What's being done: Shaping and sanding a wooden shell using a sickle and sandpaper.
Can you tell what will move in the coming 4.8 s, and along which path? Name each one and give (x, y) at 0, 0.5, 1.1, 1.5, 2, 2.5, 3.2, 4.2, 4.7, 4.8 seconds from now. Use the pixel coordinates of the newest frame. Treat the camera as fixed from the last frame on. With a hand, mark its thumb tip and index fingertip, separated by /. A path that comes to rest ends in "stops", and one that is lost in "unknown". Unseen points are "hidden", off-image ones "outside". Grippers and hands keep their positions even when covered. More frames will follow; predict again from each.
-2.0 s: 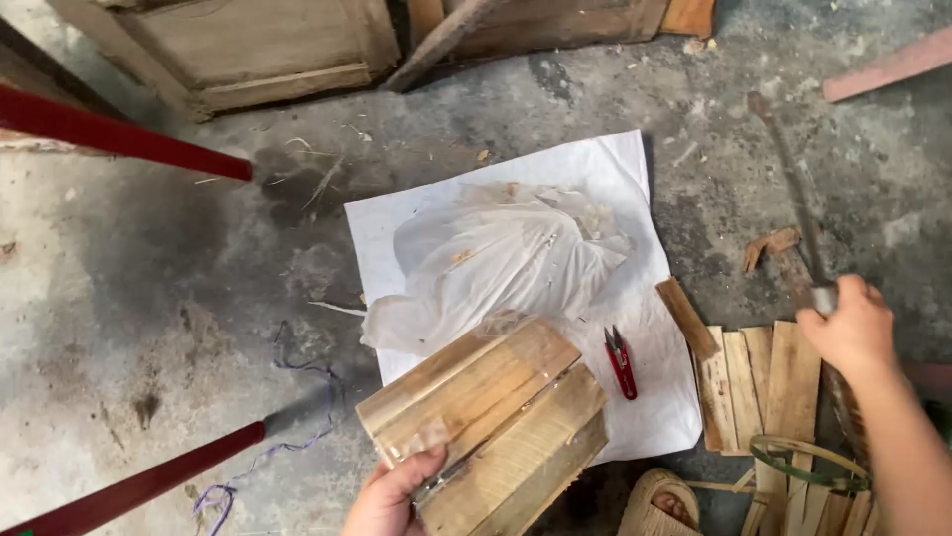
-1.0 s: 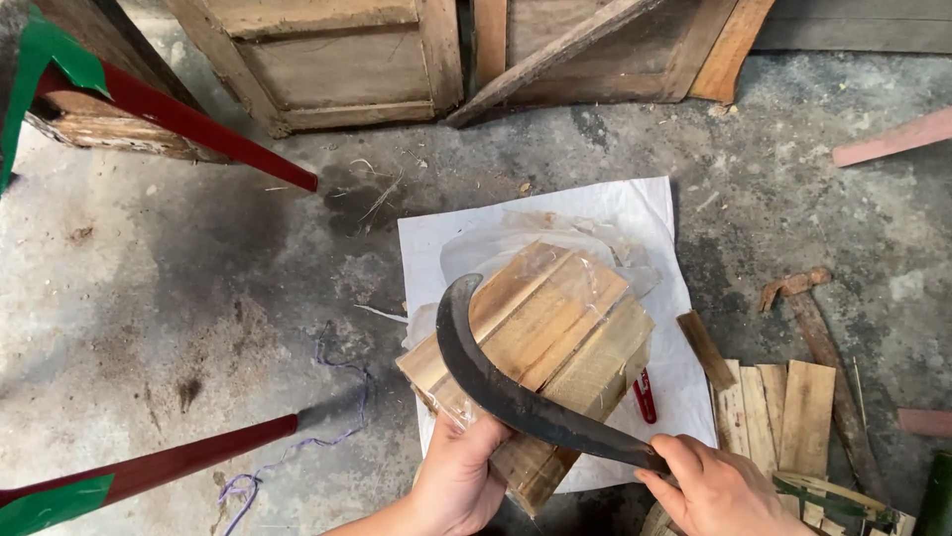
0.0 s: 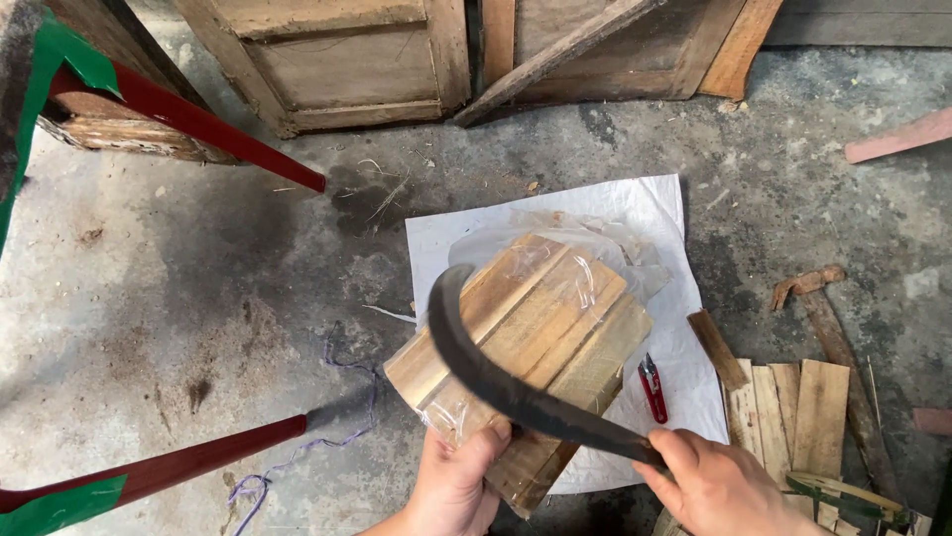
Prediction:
taped wooden slat shell: (521, 357) (525, 359) (531, 358) (534, 357) (522, 368) (524, 372) (523, 364) (525, 346) (532, 337) (528, 334)
curved sickle with long handle: (558, 417) (566, 408) (555, 426) (559, 422) (591, 367) (580, 381) (586, 368) (591, 359) (559, 392) (566, 384)
left hand: (507, 424)/(498, 389) (513, 431)/(499, 383) (513, 430)/(505, 387) (514, 432)/(507, 393) (501, 434)/(496, 382) (501, 430)/(488, 379) (502, 413)/(490, 369) (507, 404)/(500, 359) (507, 403)/(493, 354) (504, 399)/(486, 348)
right hand: (640, 479)/(650, 442) (652, 459)/(663, 432) (641, 478)/(654, 451) (644, 474)/(660, 445) (674, 447)/(683, 413) (661, 459)/(670, 432) (665, 445)/(676, 418) (670, 437)/(682, 405) (644, 462)/(651, 435) (654, 444)/(662, 418)

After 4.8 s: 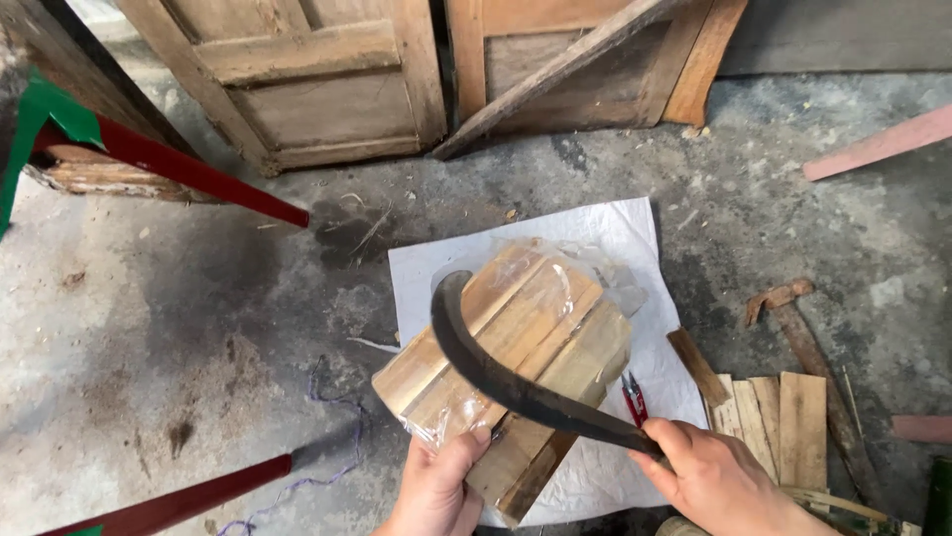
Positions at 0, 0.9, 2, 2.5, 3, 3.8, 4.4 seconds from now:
taped wooden slat shell: (506, 360) (521, 368) (461, 375) (484, 393) (458, 363) (452, 365) (427, 384)
curved sickle with long handle: (550, 408) (553, 415) (592, 350) (626, 341) (516, 458) (500, 470) (539, 425)
left hand: (483, 426)/(466, 376) (498, 425)/(488, 381) (463, 484)/(465, 470) (456, 480)/(475, 429) (442, 440)/(442, 408) (447, 466)/(433, 428) (438, 506)/(393, 457)
right hand: (638, 466)/(645, 439) (642, 484)/(650, 449) (578, 391)/(573, 345) (599, 403)/(631, 420) (542, 492)/(541, 445) (541, 472)/(545, 465) (577, 454)/(570, 436)

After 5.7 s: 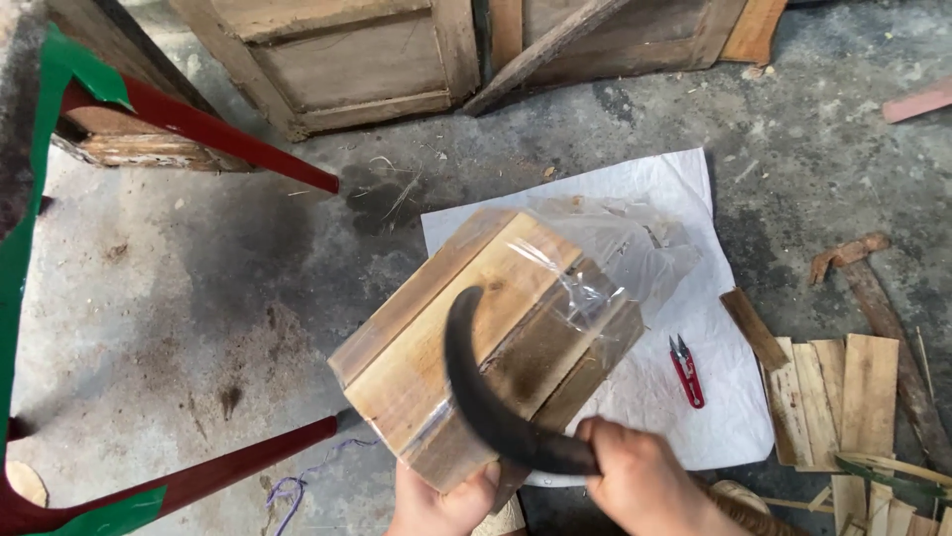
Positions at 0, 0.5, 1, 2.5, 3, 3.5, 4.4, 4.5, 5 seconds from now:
taped wooden slat shell: (488, 347) (498, 351) (495, 355) (477, 379) (475, 379) (477, 378) (499, 356) (493, 360) (510, 351)
curved sickle with long handle: (528, 444) (532, 458) (533, 463) (572, 422) (578, 406) (577, 404) (530, 478) (533, 454) (515, 499)
left hand: (500, 462)/(467, 406) (496, 459)/(462, 398) (498, 478)/(446, 426) (486, 485)/(431, 433) (467, 494)/(407, 446) (477, 490)/(409, 441) (502, 475)/(427, 420) (493, 487)/(443, 437) (518, 485)/(426, 411)
right hand: (594, 452)/(584, 449) (581, 462)/(588, 459) (584, 473)/(578, 460) (601, 459)/(592, 456) (635, 427)/(622, 402) (626, 425)/(623, 408) (577, 474)/(577, 468) (609, 470)/(592, 448) (569, 500)/(581, 488)

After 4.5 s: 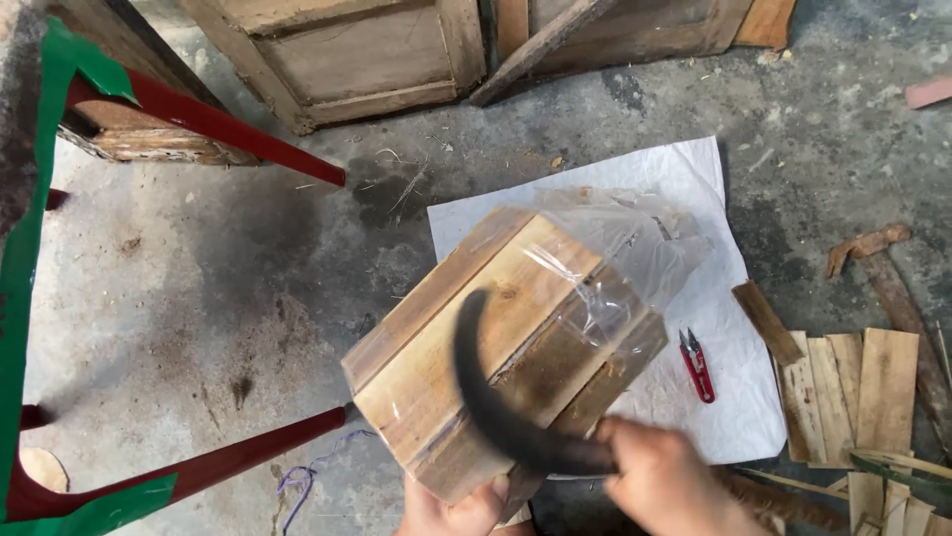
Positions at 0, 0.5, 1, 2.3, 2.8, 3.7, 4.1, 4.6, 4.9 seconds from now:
taped wooden slat shell: (503, 354) (519, 346) (506, 365) (529, 346) (519, 330) (504, 337) (490, 342) (497, 354) (492, 358)
curved sickle with long handle: (541, 450) (524, 494) (586, 418) (649, 322) (584, 417) (580, 419) (571, 426) (579, 407) (587, 399)
left hand: (501, 482)/(452, 430) (526, 481)/(435, 405) (503, 480)/(455, 426) (532, 412)/(530, 380) (521, 413)/(520, 383) (512, 444)/(509, 430) (504, 453)/(506, 401) (499, 462)/(479, 408) (491, 469)/(470, 409)
right hand: (618, 468)/(602, 445) (577, 497)/(590, 485) (654, 432)/(644, 423) (636, 363)/(648, 362) (609, 442)/(601, 429) (607, 445)/(618, 439) (601, 447)/(612, 439) (605, 436)/(613, 429) (612, 426)/(617, 417)

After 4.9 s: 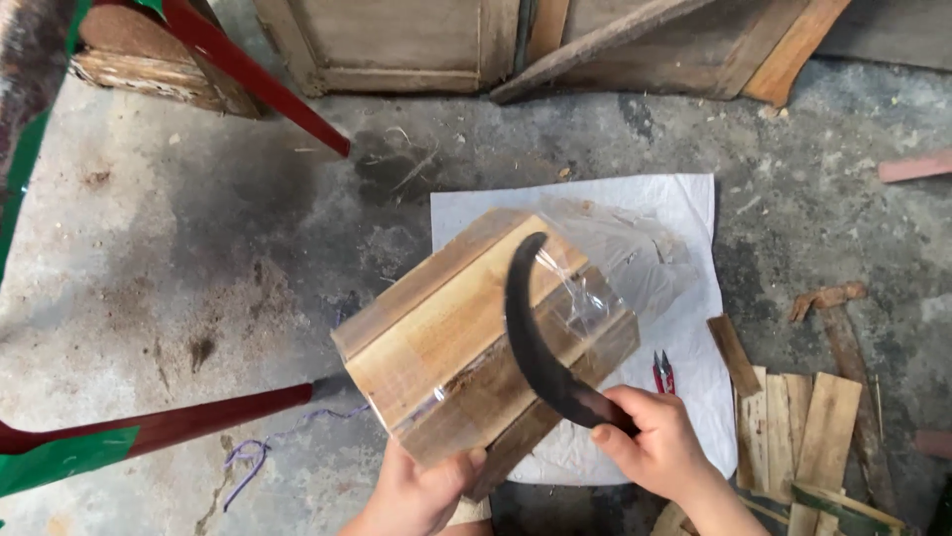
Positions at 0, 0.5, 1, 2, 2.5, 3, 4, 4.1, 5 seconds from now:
taped wooden slat shell: (485, 347) (501, 344) (512, 343) (547, 304) (547, 311) (535, 310) (495, 314) (492, 331) (495, 337)
curved sickle with long handle: (571, 398) (562, 415) (587, 391) (544, 408) (531, 419) (518, 440) (528, 402) (572, 371) (565, 378)
left hand: (475, 455)/(455, 395) (483, 454)/(475, 397) (486, 445)/(484, 401) (546, 375)/(541, 342) (544, 398)/(538, 366) (524, 412)/(516, 379) (499, 420)/(485, 372) (490, 431)/(481, 395) (486, 435)/(477, 392)
right hand: (596, 425)/(596, 419) (589, 447)/(605, 452) (613, 425)/(626, 431) (589, 433)/(587, 416) (613, 444)/(596, 419) (598, 448)/(584, 436) (580, 413)/(582, 409) (613, 402)/(611, 393) (624, 406)/(620, 397)

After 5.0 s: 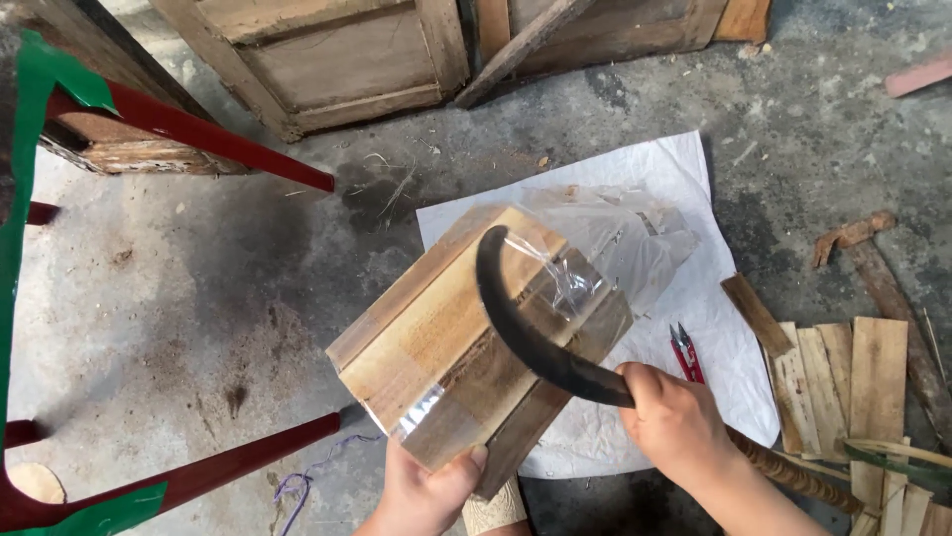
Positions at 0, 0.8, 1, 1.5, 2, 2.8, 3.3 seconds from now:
taped wooden slat shell: (476, 345) (477, 349) (489, 338) (469, 361) (488, 330) (498, 333) (490, 305)
curved sickle with long handle: (568, 371) (566, 367) (558, 406) (585, 266) (648, 375) hidden hidden
left hand: (478, 445)/(468, 403) (478, 446)/(474, 410) (481, 439)/(467, 386) (431, 438)/(421, 394) (464, 397)/(465, 364) (475, 393)/(472, 370) (501, 411)/(497, 411)
right hand: (632, 390)/(625, 382) (617, 380)/(620, 379) (622, 416)/(613, 411) (611, 301)/(616, 258) (633, 322)/(633, 301) (588, 382)/(596, 376) (633, 364)/(624, 366)

